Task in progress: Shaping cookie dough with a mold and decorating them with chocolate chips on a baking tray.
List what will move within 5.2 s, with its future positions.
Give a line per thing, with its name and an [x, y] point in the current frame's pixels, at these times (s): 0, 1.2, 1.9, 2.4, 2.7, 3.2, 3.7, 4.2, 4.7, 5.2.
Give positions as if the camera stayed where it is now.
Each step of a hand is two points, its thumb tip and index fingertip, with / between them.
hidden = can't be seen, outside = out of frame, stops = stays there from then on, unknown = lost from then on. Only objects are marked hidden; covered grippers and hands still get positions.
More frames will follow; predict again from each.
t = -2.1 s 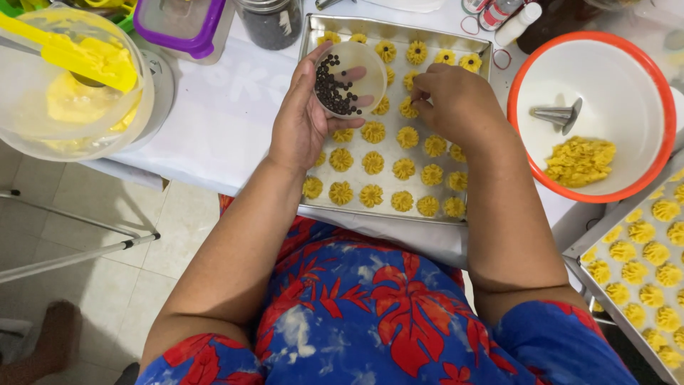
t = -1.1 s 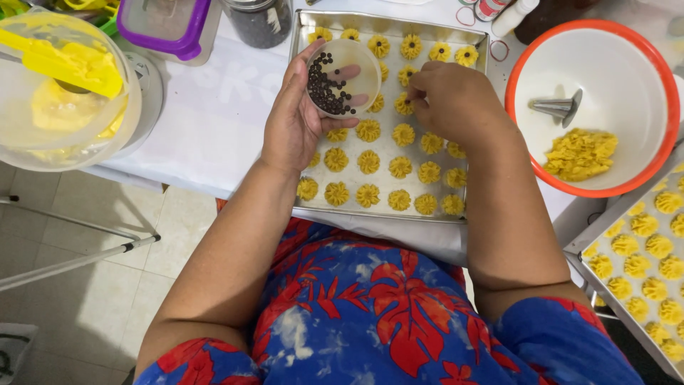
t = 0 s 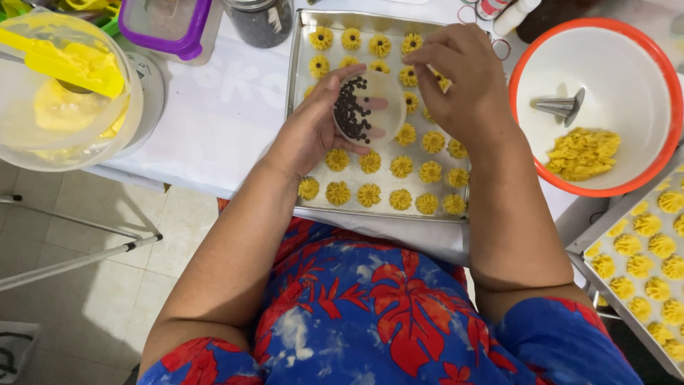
small clear plastic cup of chocolate chips: [369, 108] [369, 123] [321, 64] [324, 66] [324, 66] [324, 66] [324, 67] [326, 68] [360, 94] [365, 107]
left hand: [333, 81]/[364, 67] [351, 91]/[379, 82] [277, 67]/[286, 36] [283, 64]/[296, 35] [285, 64]/[296, 35] [284, 65]/[295, 36] [285, 65]/[295, 36] [286, 64]/[298, 36] [322, 75]/[345, 55] [337, 80]/[363, 65]
right hand: [419, 59]/[408, 61] [373, 110]/[373, 123] [390, 79]/[389, 76] [378, 94]/[377, 90] [380, 92]/[376, 90] [395, 92]/[376, 89] [398, 90]/[380, 92] [396, 91]/[377, 93] [401, 58]/[393, 54] [382, 84]/[375, 85]

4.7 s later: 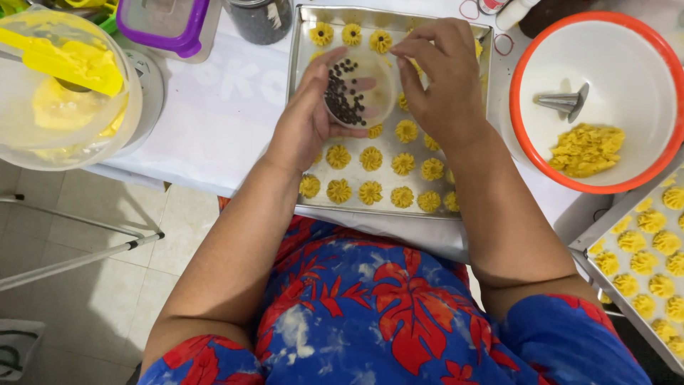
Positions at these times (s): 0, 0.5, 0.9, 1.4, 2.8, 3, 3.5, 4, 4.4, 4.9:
small clear plastic cup of chocolate chips: [360, 90] [366, 103] [366, 103] [369, 110] [292, 52] [294, 54] [293, 54] [352, 90] [367, 113] [369, 115]
left hand: [321, 71]/[345, 50] [337, 76]/[364, 60] [339, 76]/[366, 59] [348, 82]/[372, 66] [254, 63]/[253, 30] [256, 64]/[256, 29] [255, 65]/[255, 30] [308, 73]/[343, 52] [335, 79]/[372, 66] [344, 83]/[377, 70]
right hand: [402, 53]/[394, 49] [382, 80]/[375, 81] [384, 77]/[374, 75] [382, 86]/[380, 86] [352, 84]/[345, 77] [346, 79]/[345, 77] [363, 86]/[345, 85] [414, 42]/[408, 39] [382, 84]/[380, 82] [380, 94]/[377, 98]

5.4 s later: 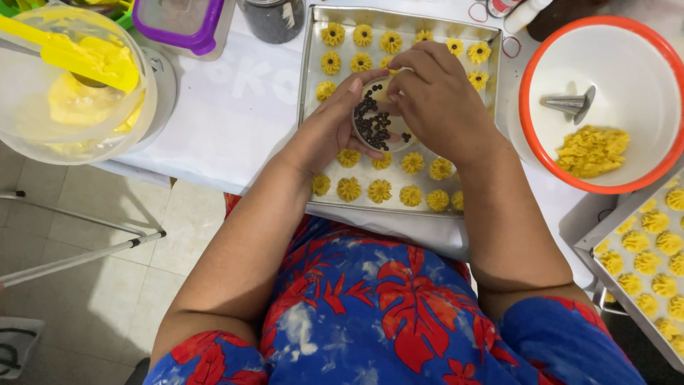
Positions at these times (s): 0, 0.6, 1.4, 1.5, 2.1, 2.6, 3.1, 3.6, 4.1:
small clear plastic cup of chocolate chips: [382, 114] [359, 78] [351, 76] [350, 77] [352, 76] [352, 76] [366, 100] [361, 104] [358, 82]
left hand: [360, 81]/[389, 70] [318, 66]/[337, 40] [315, 66]/[330, 39] [315, 66]/[330, 39] [314, 65]/[329, 38] [317, 66]/[331, 39] [331, 74]/[359, 52] [340, 76]/[368, 55] [324, 69]/[340, 42]
right hand: [388, 90]/[395, 92] [474, 73]/[469, 70] [489, 110]/[485, 100] [495, 108]/[489, 97] [487, 112]/[480, 101] [490, 111]/[475, 97] [394, 82]/[394, 79] [377, 98]/[370, 95] [416, 74]/[420, 74]

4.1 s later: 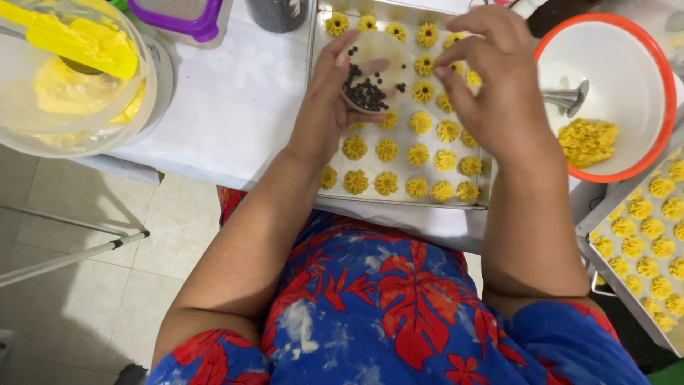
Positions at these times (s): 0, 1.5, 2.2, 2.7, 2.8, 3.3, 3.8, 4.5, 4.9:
small clear plastic cup of chocolate chips: [375, 73] [358, 59] [379, 69] [387, 86] [386, 86] [384, 88] [386, 74] stops
chocolate chip: [435, 71] [423, 123] stops
chocolate chip: hidden hidden hidden hidden hidden hidden [463, 103] [453, 122] [453, 122]
left hand: [345, 58]/[355, 32] [325, 53]/[329, 24] [349, 56]/[357, 28] [371, 60]/[387, 43] [371, 60]/[388, 44] [372, 61]/[387, 43] [355, 54]/[368, 36] stops
right hand: [435, 64]/[441, 64] [440, 125]/[427, 122] [484, 9]/[481, 5] [390, 84]/[393, 76] [391, 80]/[391, 74] [383, 74]/[384, 74] [464, 107]/[465, 100] [455, 122]/[458, 119] [459, 125]/[458, 119]

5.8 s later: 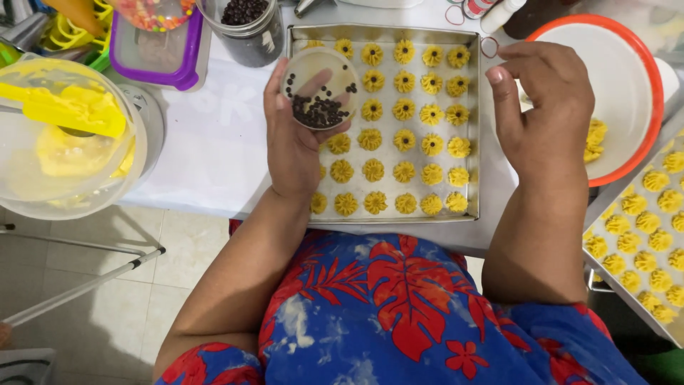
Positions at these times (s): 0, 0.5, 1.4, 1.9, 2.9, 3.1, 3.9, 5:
small clear plastic cup of chocolate chips: [320, 89] [298, 81] [296, 94] [293, 98] [291, 108] [290, 108] [243, 104] [248, 107]
left hand: [281, 100]/[282, 62] [252, 103]/[249, 60] [255, 111]/[257, 74] [248, 110]/[256, 73] [264, 108]/[269, 71] [261, 106]/[268, 70] [204, 126]/[201, 87] [210, 129]/[206, 89]
right hand: [499, 65]/[498, 74] [498, 100]/[499, 104] [498, 109]/[498, 122] [412, 103]/[412, 108] [299, 106]/[303, 102] [292, 100]/[293, 99] [313, 100]/[312, 100] [324, 104]/[312, 101]

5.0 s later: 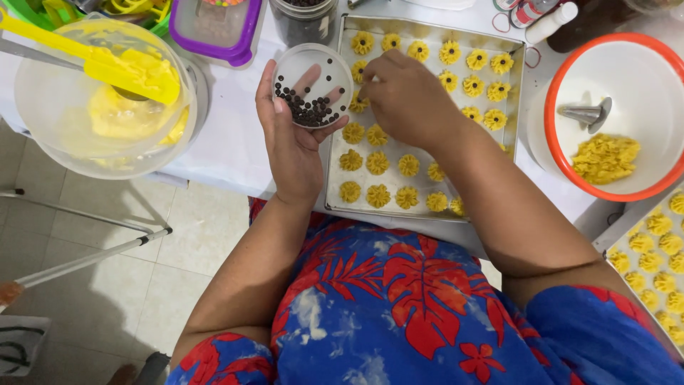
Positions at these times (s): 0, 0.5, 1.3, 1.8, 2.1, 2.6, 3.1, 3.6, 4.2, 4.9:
small clear plastic cup of chocolate chips: [312, 87] [364, 106] [359, 112] [355, 103] [348, 96] [346, 91] [350, 91] [350, 91] [349, 92] [361, 96]
chocolate chip: hidden hidden hidden [392, 72] [426, 102] [418, 119] [422, 121] [412, 131] stops
left hand: [277, 103]/[270, 65] [324, 103]/[339, 70] [333, 105]/[344, 72] [318, 104]/[323, 70] [312, 103]/[312, 71] [310, 100]/[305, 68] [318, 97]/[312, 65] [318, 98]/[314, 66] [317, 99]/[314, 65] [325, 100]/[327, 65]
right hand: [373, 94]/[361, 90] [379, 91]/[388, 90] [349, 99]/[358, 99] [391, 69]/[399, 70] [426, 104]/[428, 102] [421, 120]/[423, 116] [424, 121]/[422, 118] [416, 130]/[415, 127] [424, 132]/[416, 125] [425, 123]/[413, 120]

